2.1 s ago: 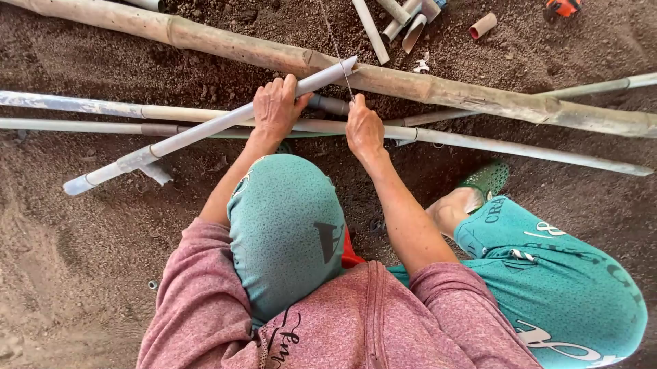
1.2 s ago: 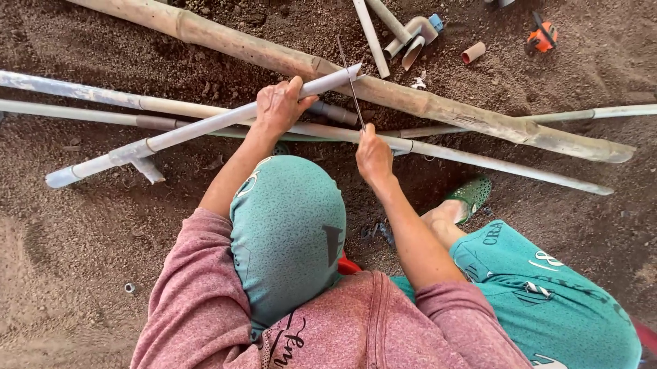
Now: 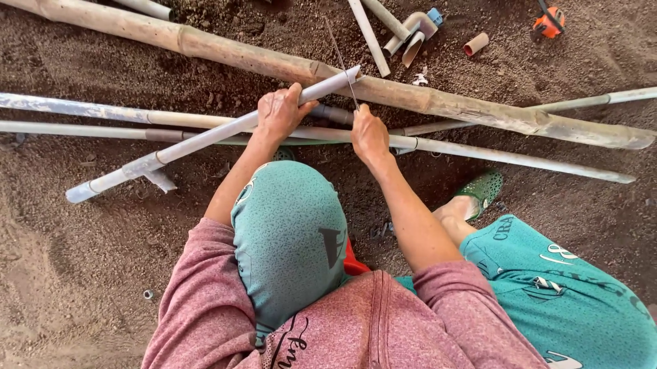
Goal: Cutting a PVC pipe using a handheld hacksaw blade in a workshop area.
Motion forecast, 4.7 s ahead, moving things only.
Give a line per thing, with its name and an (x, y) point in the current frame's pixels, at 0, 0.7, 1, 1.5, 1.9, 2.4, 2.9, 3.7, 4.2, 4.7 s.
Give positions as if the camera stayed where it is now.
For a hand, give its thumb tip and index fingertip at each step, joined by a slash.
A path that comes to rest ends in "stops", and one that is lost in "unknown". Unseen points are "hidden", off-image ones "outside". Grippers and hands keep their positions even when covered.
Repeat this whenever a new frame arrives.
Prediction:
thin hacksaw blade: (342, 64) (344, 66) (347, 76) (349, 82) (349, 80) (349, 81) (347, 75) (346, 75) (347, 83) (349, 85)
right hand: (360, 112)/(358, 118) (359, 117)/(358, 124) (363, 127)/(362, 134) (363, 128)/(365, 137) (365, 128)/(363, 135) (364, 129)/(362, 135) (361, 125)/(360, 132) (359, 123)/(357, 130) (360, 128)/(359, 137) (365, 136)/(364, 142)

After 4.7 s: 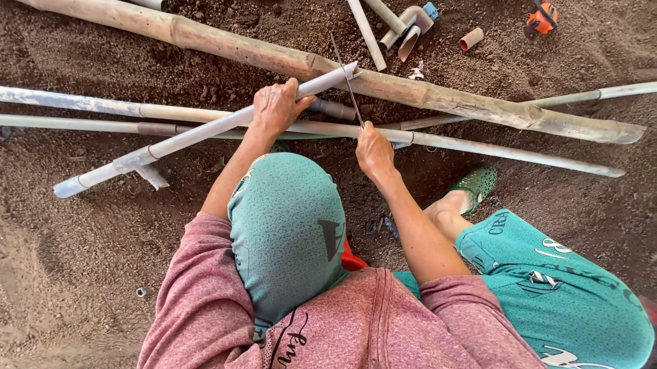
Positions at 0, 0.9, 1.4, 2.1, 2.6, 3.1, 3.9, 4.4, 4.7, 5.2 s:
thin hacksaw blade: (347, 80) (344, 78) (342, 83) (338, 68) (340, 71) (343, 79) (337, 65) (341, 72) (338, 66) (338, 67)
right hand: (363, 131)/(362, 137) (360, 131)/(361, 137) (355, 130)/(356, 135) (352, 110)/(352, 121) (355, 117)/(354, 128) (357, 126)/(358, 133) (352, 111)/(352, 121) (356, 123)/(358, 131) (351, 111)/(353, 119) (353, 115)/(351, 121)

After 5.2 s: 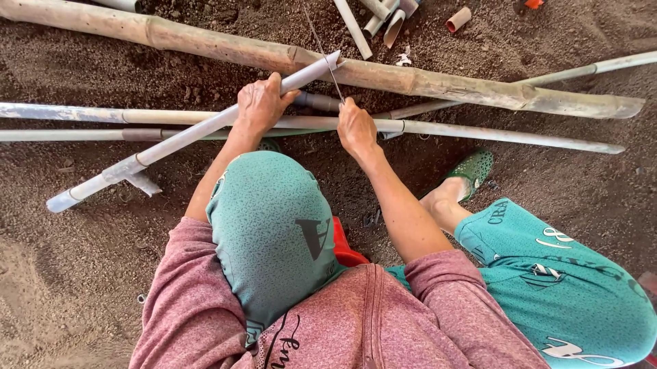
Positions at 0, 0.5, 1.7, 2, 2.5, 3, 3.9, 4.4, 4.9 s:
grey PVC pipe with tee fitting: (196, 131) (193, 134) (206, 146) (203, 148) (198, 153) (238, 146) (315, 126) (309, 125) (296, 141)
thin hacksaw blade: (324, 56) (326, 59) (326, 59) (334, 69) (332, 62) (366, 59) (396, 89) (400, 84) (397, 96)
left hand: (295, 93)/(276, 94) (295, 95)/(274, 94) (297, 91)/(275, 93) (297, 93)/(277, 93) (295, 96)/(278, 95) (325, 94)/(308, 93) (383, 87)/(365, 83) (371, 87)/(353, 86) (376, 98)/(356, 99)
right hand: (344, 105)/(342, 112) (344, 109)/(343, 114) (363, 114)/(357, 112) (359, 117)/(364, 122) (352, 101)/(357, 103) (394, 103)/(398, 110) (410, 120)/(414, 124) (420, 119)/(419, 107) (411, 133)/(414, 129)

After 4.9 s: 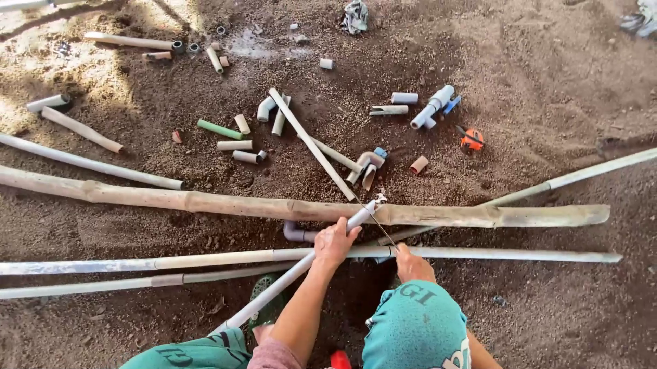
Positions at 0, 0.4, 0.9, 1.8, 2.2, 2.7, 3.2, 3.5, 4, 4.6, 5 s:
thin hacksaw blade: (379, 225) (371, 215) (376, 224) (380, 235) (378, 228) (378, 224) (378, 224) (367, 205) (371, 213) (377, 221) (377, 222)
right hand: (396, 256)/(400, 252) (385, 239)/(389, 238) (387, 242)/(390, 247) (399, 269)/(404, 272) (393, 259)/(399, 264) (398, 264)/(402, 265) (400, 266)/(405, 268) (386, 239)/(390, 244) (390, 243)/(393, 248) (398, 256)/(402, 261) (399, 261)/(404, 263)

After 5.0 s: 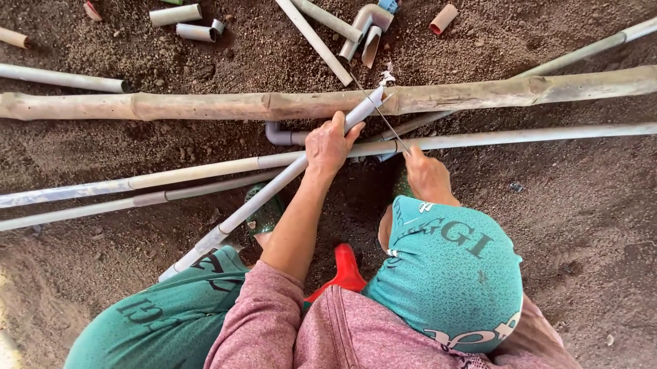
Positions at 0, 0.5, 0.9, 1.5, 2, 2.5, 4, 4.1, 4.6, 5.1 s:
thin hacksaw blade: (380, 113) (383, 115) (373, 103) (379, 113) (374, 103) (370, 96) (361, 86) (370, 99) (372, 102) (373, 104)
right hand: (405, 159)/(411, 161) (407, 162)/(415, 164) (400, 148)/(403, 153) (404, 162)/(411, 162) (401, 149)/(405, 151) (393, 139)/(398, 144) (385, 130)/(392, 136) (395, 143)/(401, 146) (397, 149)/(403, 153) (398, 150)/(404, 153)

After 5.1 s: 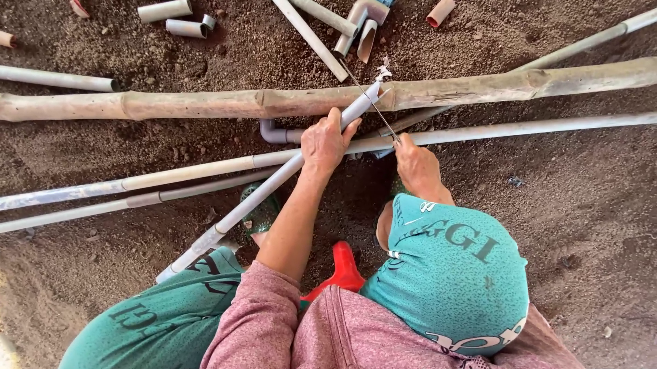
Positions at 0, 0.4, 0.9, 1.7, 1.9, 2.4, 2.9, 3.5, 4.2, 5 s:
thin hacksaw blade: (371, 100) (371, 100) (371, 100) (370, 96) (376, 100) (374, 98) (367, 90) (364, 90) (361, 84) (359, 86)
right hand: (396, 148)/(402, 151) (396, 148)/(403, 151) (397, 148)/(404, 151) (394, 142)/(400, 147) (399, 146)/(405, 151) (397, 144)/(404, 147) (391, 134)/(397, 140) (388, 126)/(390, 134) (387, 128)/(380, 130) (386, 129)/(377, 132)

